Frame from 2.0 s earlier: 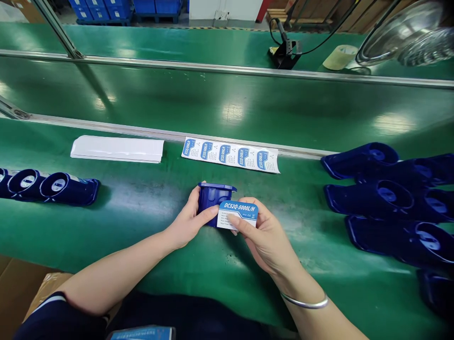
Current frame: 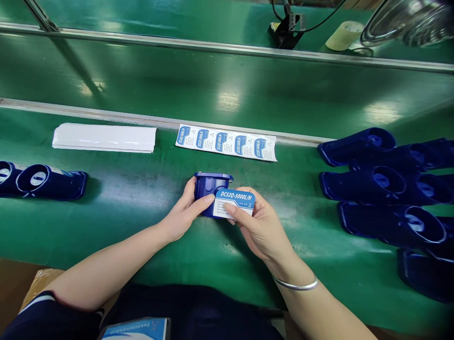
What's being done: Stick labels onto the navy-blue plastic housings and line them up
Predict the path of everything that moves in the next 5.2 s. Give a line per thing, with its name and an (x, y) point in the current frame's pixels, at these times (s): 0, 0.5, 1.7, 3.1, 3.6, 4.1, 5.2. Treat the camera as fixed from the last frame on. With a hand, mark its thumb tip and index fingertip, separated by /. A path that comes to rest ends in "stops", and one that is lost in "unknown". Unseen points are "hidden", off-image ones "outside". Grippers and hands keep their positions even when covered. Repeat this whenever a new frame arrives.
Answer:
navy-blue plastic housing: (211, 194) (211, 193) (207, 191) (217, 200) stops
blue and white label: (234, 204) (234, 204) (228, 201) (241, 214) (243, 221) (242, 216) (242, 215)
left hand: (211, 193)/(209, 177) (221, 210)/(210, 177) (217, 198)/(203, 176) (229, 223)/(218, 191) stops
right hand: (226, 204)/(233, 201) (225, 204)/(232, 201) (226, 202)/(227, 193) (234, 201)/(236, 206) (239, 209)/(244, 217) (236, 201)/(239, 207) (242, 197)/(241, 202)

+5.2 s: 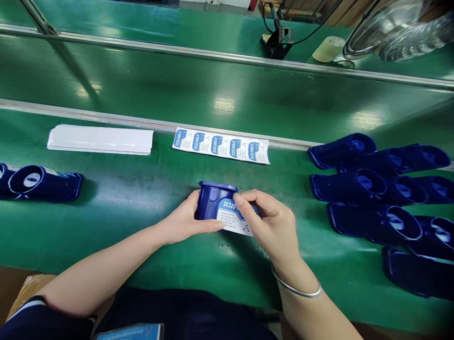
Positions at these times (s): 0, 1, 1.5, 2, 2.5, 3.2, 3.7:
navy-blue plastic housing: (214, 202) (196, 187) (208, 200) (209, 206) (215, 207) (219, 207) (221, 209)
blue and white label: (237, 216) (219, 194) (226, 212) (216, 216) (208, 208) (212, 203) (213, 211)
left hand: (224, 225)/(217, 194) (198, 185)/(201, 178) (219, 218)/(215, 195) (213, 224)/(216, 196) (204, 189)/(231, 213) (214, 203)/(212, 198) (207, 191)/(218, 195)
right hand: (237, 198)/(236, 203) (245, 232)/(234, 217) (242, 202)/(249, 220) (231, 197)/(238, 210) (244, 192)/(225, 174) (238, 192)/(233, 177) (237, 210)/(230, 182)

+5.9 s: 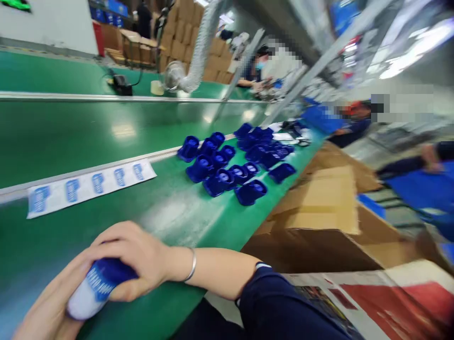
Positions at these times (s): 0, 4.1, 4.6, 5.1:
strip of blue and white labels: (92, 186) (109, 172) (106, 173) (103, 175)
right hand: (95, 304)/(81, 259) (132, 184)/(132, 177) (137, 179)/(139, 184) (133, 185)/(132, 185)

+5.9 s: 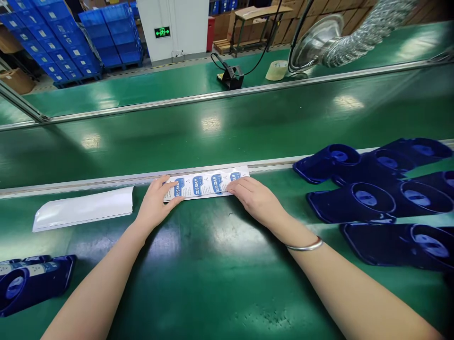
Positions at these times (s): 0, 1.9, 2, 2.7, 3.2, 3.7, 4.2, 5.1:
strip of blue and white labels: (206, 183) (204, 250) (208, 255) (227, 266) (225, 264) (231, 264) (224, 262) (224, 258)
right hand: (231, 192)/(225, 192) (235, 251)/(232, 248) (232, 268)/(229, 263) (223, 280)/(227, 286) (221, 282)/(223, 283) (212, 270)/(218, 278) (219, 276)/(219, 278) (232, 273)/(233, 278)

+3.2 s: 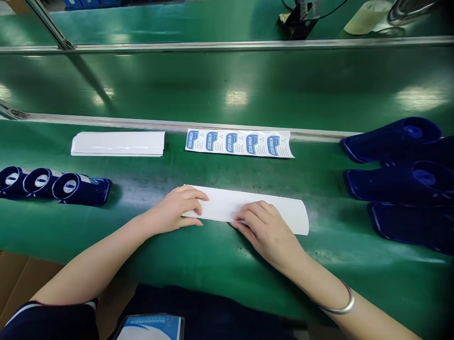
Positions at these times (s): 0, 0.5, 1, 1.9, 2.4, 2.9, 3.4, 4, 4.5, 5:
strip of blue and white labels: (243, 208) (249, 208) (243, 205) (242, 204) (242, 200) (227, 197) (231, 195) (231, 195) (227, 193) (227, 189)
left hand: (203, 222)/(198, 218) (203, 211)/(198, 217) (208, 209)/(202, 209) (208, 211)/(204, 214) (205, 204)/(201, 210) (197, 202)/(194, 207) (198, 200)/(191, 207) (198, 199)/(190, 206) (196, 200)/(191, 203) (197, 186)/(189, 193)
right hand: (235, 221)/(236, 222) (228, 211)/(231, 218) (235, 216)/(234, 218) (246, 216)/(247, 220) (245, 209)/(248, 214) (256, 210)/(258, 216) (272, 214)/(272, 216) (276, 209)/(277, 214) (267, 204)/(272, 209) (265, 190)/(276, 197)

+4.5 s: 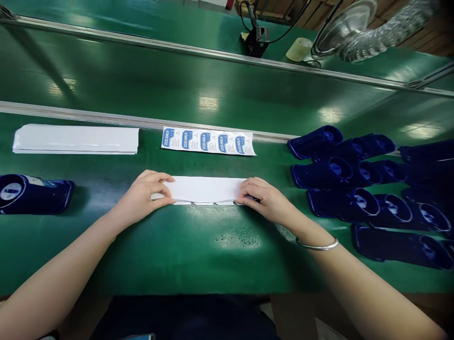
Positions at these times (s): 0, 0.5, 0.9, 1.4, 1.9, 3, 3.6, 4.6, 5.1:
strip of blue and white labels: (203, 191) (203, 187) (203, 187) (202, 183) (204, 180) (220, 186) (230, 190) (218, 179) (206, 173)
blue and white label: hidden hidden hidden hidden hidden (172, 180) (237, 163) hidden hidden
left hand: (174, 199)/(169, 203) (174, 185)/(167, 193) (174, 193)/(164, 199) (172, 185)/(162, 189) (163, 176)/(155, 183) (170, 182)/(164, 149) (188, 185)/(177, 148) (199, 193)/(190, 163) (184, 179)/(202, 174)
right hand: (238, 198)/(242, 202) (235, 186)/(244, 192) (231, 192)/(240, 197) (236, 185)/(243, 189) (239, 177)/(248, 182) (278, 142)/(266, 150) (251, 161)/(250, 164) unknown

